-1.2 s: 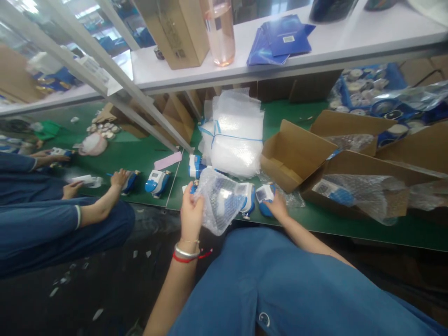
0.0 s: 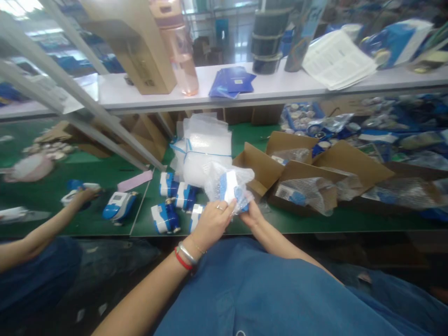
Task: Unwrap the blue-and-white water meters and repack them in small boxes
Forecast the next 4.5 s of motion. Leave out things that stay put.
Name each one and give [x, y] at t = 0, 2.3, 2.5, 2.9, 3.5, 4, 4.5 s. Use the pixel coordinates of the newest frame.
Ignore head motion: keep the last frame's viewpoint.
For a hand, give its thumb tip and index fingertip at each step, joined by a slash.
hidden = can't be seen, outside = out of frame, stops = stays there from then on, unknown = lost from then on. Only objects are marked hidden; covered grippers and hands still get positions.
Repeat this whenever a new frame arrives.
blue-and-white water meter: [232, 190] [245, 173] stops
clear bubble wrap bag: [228, 187] [253, 170] stops
clear bubble wrap bag: hidden hidden hidden hidden hidden [210, 164] [202, 157]
small cardboard box: hidden hidden hidden [185, 162] [254, 207] [259, 217] [266, 198]

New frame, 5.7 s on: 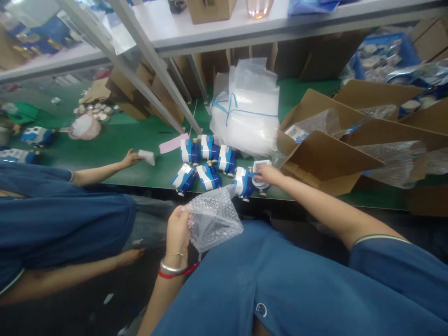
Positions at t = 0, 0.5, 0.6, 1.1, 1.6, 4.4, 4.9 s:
blue-and-white water meter: [262, 175] [263, 176] [263, 176] [261, 177] [288, 183] hidden [306, 171]
clear bubble wrap bag: [213, 218] [210, 220] [213, 221] [230, 229] [244, 211] hidden [318, 172]
small cardboard box: [326, 164] [326, 164] [326, 164] [326, 164] [326, 164] [323, 166] [316, 166]
left hand: [193, 208]/[189, 216] [187, 216]/[185, 218] [189, 218]/[188, 220] [207, 224]/[197, 214] [237, 186]/[238, 192] [291, 172]/[289, 157] [300, 168]/[300, 157]
right hand: [256, 178]/[257, 176] [259, 178]/[260, 177] [261, 182]/[264, 178] [264, 174]/[265, 173] [310, 179]/[291, 181] unknown

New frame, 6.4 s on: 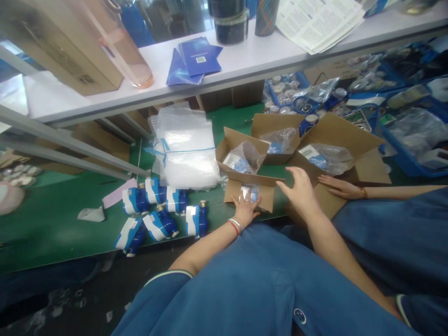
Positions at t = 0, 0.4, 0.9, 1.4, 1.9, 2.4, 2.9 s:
small cardboard box: [251, 193] [248, 191] [245, 195] [249, 194] [250, 193] [250, 194] [273, 186]
left hand: [260, 214]/[261, 198] [260, 213]/[260, 196] [260, 212]/[259, 198] [236, 211]/[238, 199] [237, 207]/[242, 197] [237, 206]/[240, 192] [221, 151]/[221, 152]
right hand: [282, 184]/[281, 177] [263, 177]/[250, 171] [255, 202]/[244, 188] [253, 207]/[244, 199] [251, 208]/[244, 197] [255, 208]/[247, 197] [280, 190]/[276, 180]

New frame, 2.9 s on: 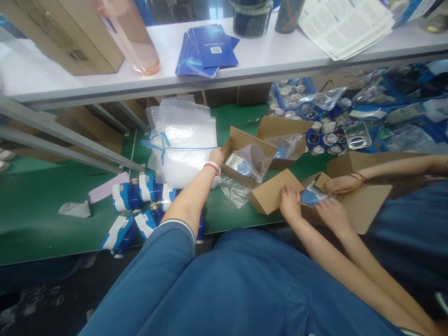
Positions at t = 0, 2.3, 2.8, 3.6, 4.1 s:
blue-and-white water meter: [240, 165] [223, 194] hidden hidden hidden
clear bubble wrap bag: [249, 163] [223, 193] hidden hidden hidden
small cardboard box: [246, 159] [222, 192] [217, 197] [222, 195] [221, 192]
small cardboard box: [276, 192] [268, 201] hidden hidden hidden
left hand: [226, 151]/[225, 152] [236, 203]/[238, 190] [233, 202]/[237, 190] [222, 209]/[219, 198] [225, 212]/[222, 198]
right hand: [284, 197]/[280, 186] [240, 175]/[239, 166] [226, 183]/[215, 182] [235, 200]/[224, 199] [238, 201]/[224, 198]

